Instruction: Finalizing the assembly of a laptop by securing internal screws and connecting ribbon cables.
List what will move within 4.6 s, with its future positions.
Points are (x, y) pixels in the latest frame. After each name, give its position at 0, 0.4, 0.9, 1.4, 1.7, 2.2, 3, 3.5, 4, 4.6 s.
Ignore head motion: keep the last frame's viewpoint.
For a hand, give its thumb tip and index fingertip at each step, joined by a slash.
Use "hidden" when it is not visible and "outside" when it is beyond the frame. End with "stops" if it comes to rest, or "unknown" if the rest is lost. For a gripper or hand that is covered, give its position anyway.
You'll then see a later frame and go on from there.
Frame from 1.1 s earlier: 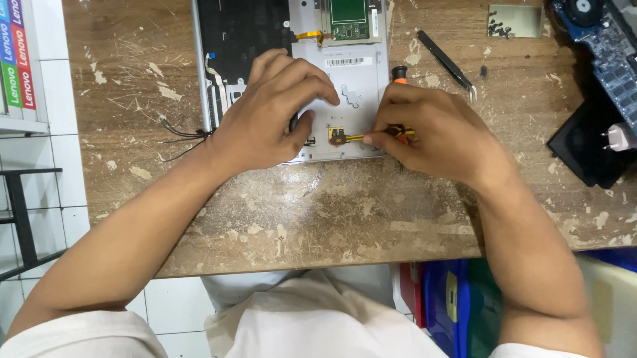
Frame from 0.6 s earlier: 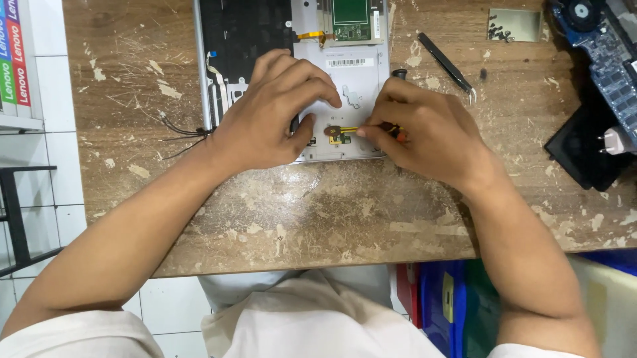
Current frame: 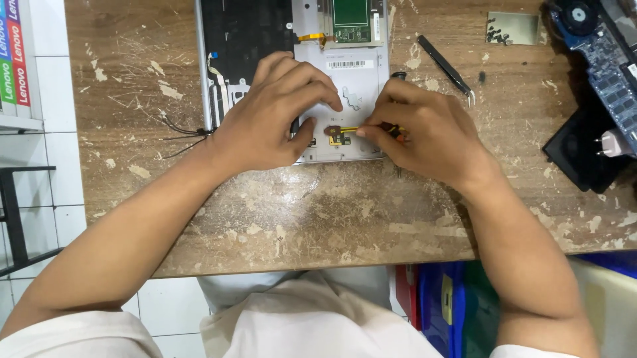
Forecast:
orange precision screwdriver: (400, 135) (399, 138) (395, 157) (394, 158) stops
right hand: (361, 132)/(363, 126) (362, 134)/(366, 130) (361, 132)/(366, 129) (364, 138)/(369, 136) (362, 140)/(371, 140) (359, 132)/(367, 128) (362, 136)/(372, 134) (369, 140)/(380, 142) (365, 124)/(372, 114) (360, 128)/(370, 122)

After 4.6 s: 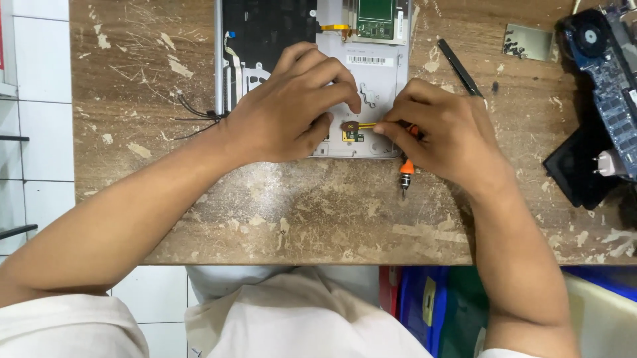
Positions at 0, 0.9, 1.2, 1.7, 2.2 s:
small brush with yellow and black handle: (376, 125) (381, 136) (386, 136) (389, 122) (372, 130)
left hand: (327, 116)/(352, 111) (345, 134)/(352, 112) (341, 131)/(349, 114) (334, 124)/(351, 110) (317, 117)/(357, 103)
right hand: (376, 127)/(387, 122) (379, 138)/(392, 136) (387, 137)/(398, 136) (396, 124)/(401, 121) (376, 130)/(392, 128)

